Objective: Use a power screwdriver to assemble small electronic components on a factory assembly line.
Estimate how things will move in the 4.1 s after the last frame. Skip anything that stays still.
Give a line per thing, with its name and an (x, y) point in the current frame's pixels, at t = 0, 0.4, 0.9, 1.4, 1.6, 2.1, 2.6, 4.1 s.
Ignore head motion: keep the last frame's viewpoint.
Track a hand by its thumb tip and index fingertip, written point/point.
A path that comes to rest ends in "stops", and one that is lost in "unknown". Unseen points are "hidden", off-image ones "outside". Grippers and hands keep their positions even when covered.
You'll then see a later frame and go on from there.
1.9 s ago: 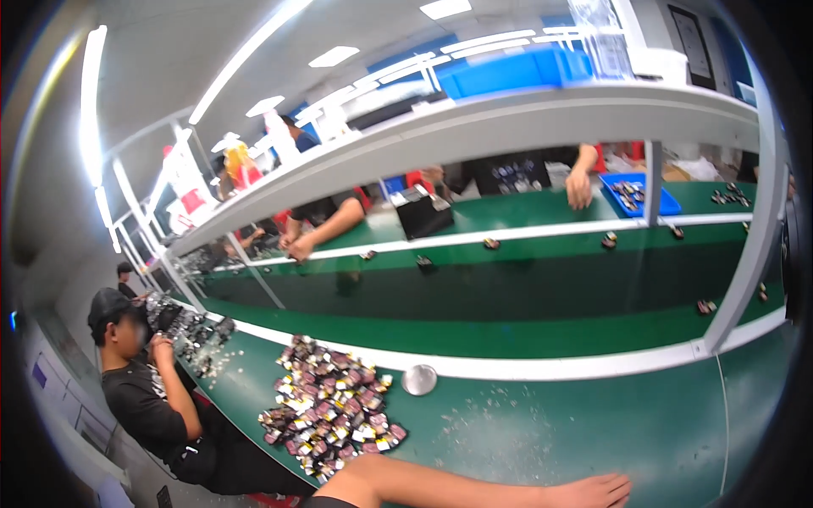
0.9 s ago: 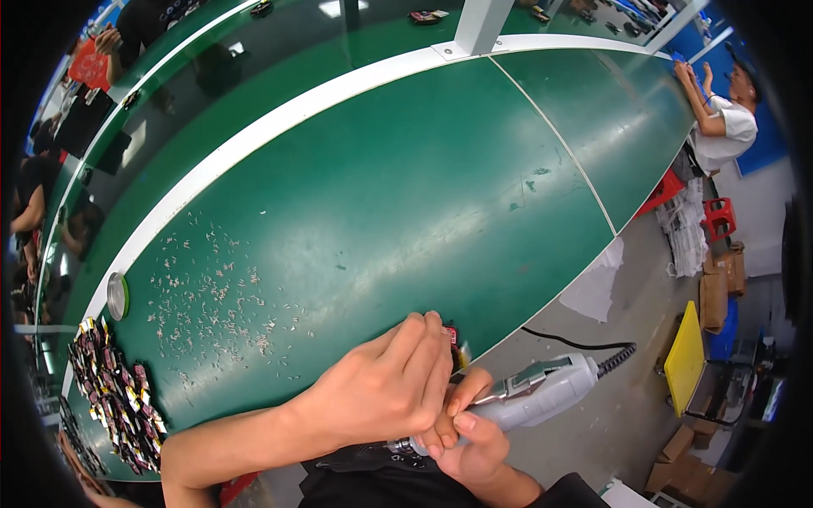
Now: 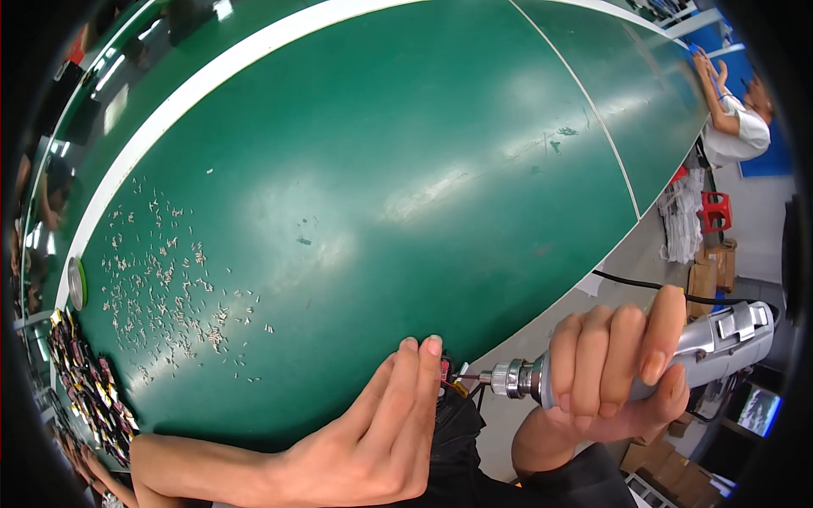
silver power screwdriver: (648, 358) (631, 353) (628, 400) (578, 312) (542, 303) (537, 315) (545, 323) (463, 485)
small black circuit module with battery: (446, 371) (448, 372) (440, 372) (91, 351) hidden hidden hidden hidden
left hand: (408, 397)/(412, 369) (412, 398)/(413, 372) (402, 418)/(398, 379) (113, 372)/(88, 362) (74, 397)/(60, 390) (115, 310)/(111, 300) (110, 324)/(104, 325) (313, 458)/(313, 460)
right hand: (684, 377)/(654, 359) (653, 368)/(629, 365) (572, 444)/(572, 405) (600, 301)/(594, 296) (551, 280)/(542, 282) (557, 297)/(545, 297) (561, 302)/(546, 300) (530, 477)/(506, 472)

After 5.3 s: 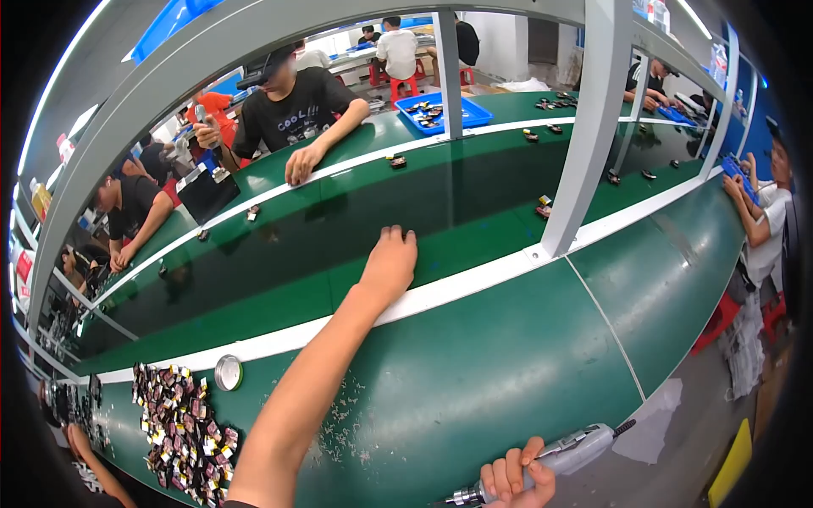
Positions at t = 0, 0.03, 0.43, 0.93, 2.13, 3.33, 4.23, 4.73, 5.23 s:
silver power screwdriver: (546, 464) (545, 465) (548, 485) outside (549, 485) (538, 467) (548, 461) outside outside
small black circuit module with battery: (400, 234) (399, 235) (469, 450) (477, 490) (473, 497) (211, 428) hidden hidden hidden
left hand: (409, 252)/(407, 236) (408, 253)/(407, 235) (443, 462)/(472, 436) (449, 501)/(469, 485) outside/(460, 495) (221, 452)/(214, 435) (282, 471)/(279, 458) outside outside
right hand: (539, 464)/(529, 462) (539, 464)/(529, 463) (536, 486)/(528, 485) outside (540, 487)/(541, 486) (537, 450)/(537, 453) (549, 448)/(544, 452) (528, 475)/(519, 476) (545, 498)/(532, 500)

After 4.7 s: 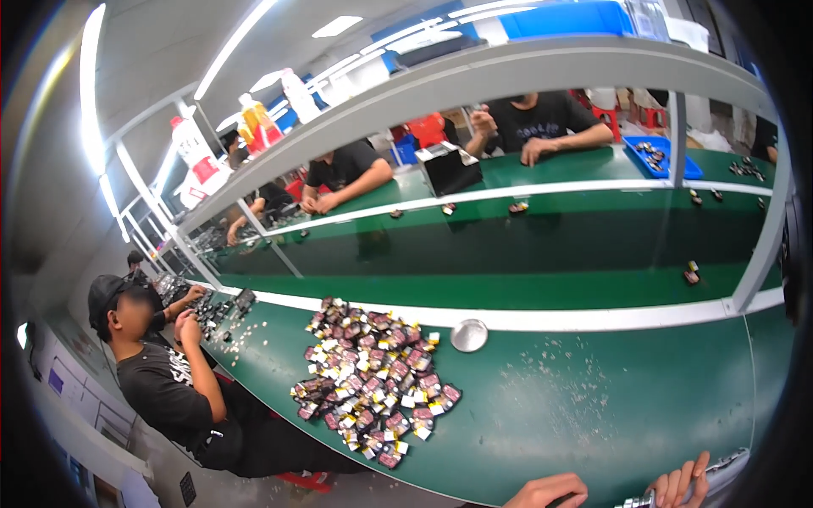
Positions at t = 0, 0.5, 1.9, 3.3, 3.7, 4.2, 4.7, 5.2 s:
silver power screwdriver: (696, 486) (677, 494) (671, 492) (691, 472) outside outside hidden (720, 463)
small black circuit module with battery: hidden hidden hidden (662, 308) (654, 459) (645, 486) (641, 495) (643, 495)
tiny silver screw: hidden outside outside hidden outside (634, 507) (666, 488) hidden
left hand: (576, 491)/(572, 490) (575, 503)/(581, 505) (582, 505)/(586, 500) (650, 317)/(662, 296) (635, 467)/(660, 449) (618, 501)/(639, 482) outside/(632, 488) (618, 506)/(629, 489)
right hand: (704, 454)/(696, 456) (704, 478)/(699, 475) (702, 474)/(695, 474) (683, 468)/(677, 468) outside outside unknown

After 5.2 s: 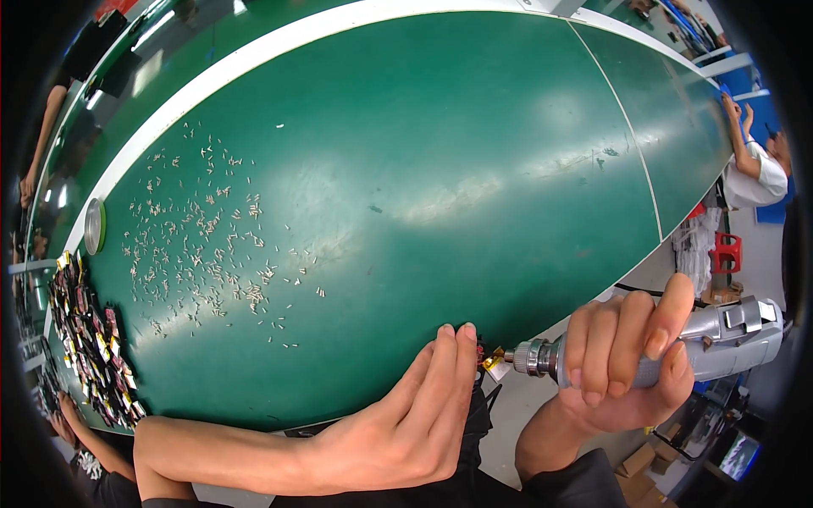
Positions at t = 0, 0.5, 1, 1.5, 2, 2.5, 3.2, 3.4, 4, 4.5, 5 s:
silver power screwdriver: (654, 349) (685, 370) (638, 319) (562, 313) (560, 329) (556, 343) (498, 465) (496, 469) (536, 405) (566, 321) (586, 311)
small black circuit module with battery: (483, 357) (484, 350) (262, 352) (103, 343) hidden hidden hidden hidden hidden hidden hidden
tiny silver screw: hidden hidden hidden hidden hidden hidden (317, 463) (322, 462) (341, 440) (365, 404) (373, 425)
left hand: (441, 386)/(446, 353) (450, 393)/(453, 356) (269, 392)/(255, 361) (120, 351)/(101, 332) (143, 308)/(138, 304) (220, 374)/(212, 378) (298, 458)/(324, 460) (309, 459)/(327, 460) (267, 414)/(285, 373) (316, 6)/outside outside
right hand: (683, 344)/(658, 341) (630, 385)/(626, 369) (662, 321)/(658, 301) (573, 293)/(567, 287) (583, 308)/(575, 305) (577, 315)/(564, 307) (574, 448)/(548, 446) (568, 459)/(546, 452) (583, 376)/(569, 375) (556, 312)/(538, 314) (543, 334)/(523, 332)

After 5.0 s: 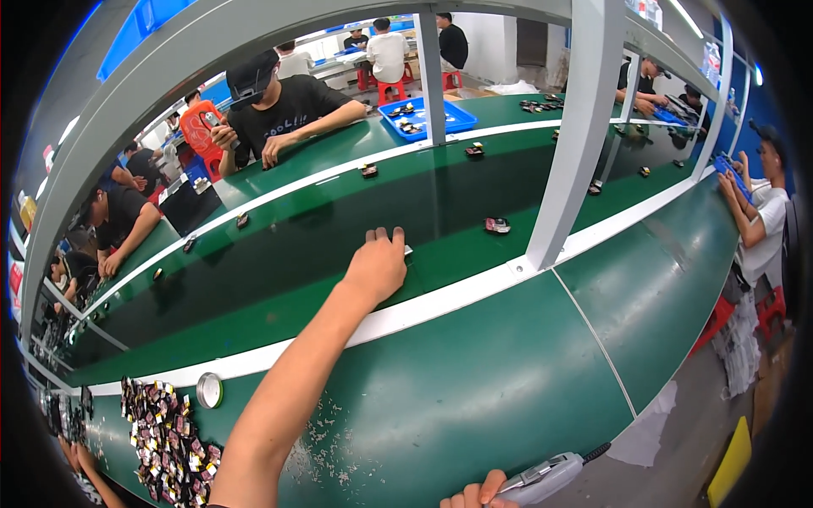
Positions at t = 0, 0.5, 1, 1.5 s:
silver power screwdriver: (527, 486) (520, 496) outside outside
small black circuit module with battery: (398, 250) (427, 306) (451, 501) outside
left hand: (396, 260)/(393, 230) (404, 317)/(427, 294) (432, 505)/(442, 489) outside/(441, 507)
right hand: (498, 499)/(487, 498) (505, 498)/(492, 497) outside outside

